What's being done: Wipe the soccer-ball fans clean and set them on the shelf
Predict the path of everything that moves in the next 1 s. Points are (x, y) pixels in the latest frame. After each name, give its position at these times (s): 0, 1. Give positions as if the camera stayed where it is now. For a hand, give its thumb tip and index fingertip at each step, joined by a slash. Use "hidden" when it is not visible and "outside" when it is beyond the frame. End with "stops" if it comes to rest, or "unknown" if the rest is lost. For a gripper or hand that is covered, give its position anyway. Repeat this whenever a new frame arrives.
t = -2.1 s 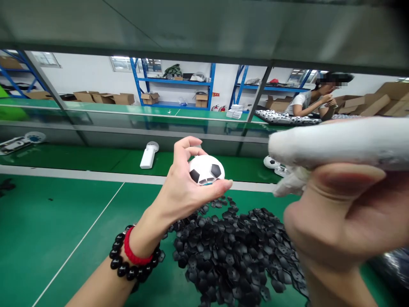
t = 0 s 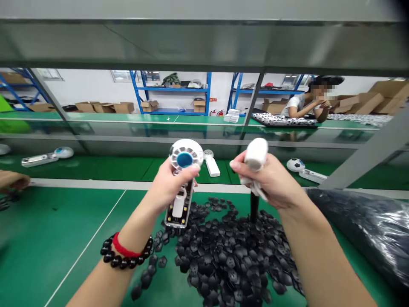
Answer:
white soccer-ball fan: (183, 177) (204, 198)
cloth-wrapped hammer with black handle: (255, 175) (283, 227)
left hand: (202, 164)/(193, 164) (229, 196)/(225, 172)
right hand: (225, 166)/(235, 167) (225, 184)/(222, 187)

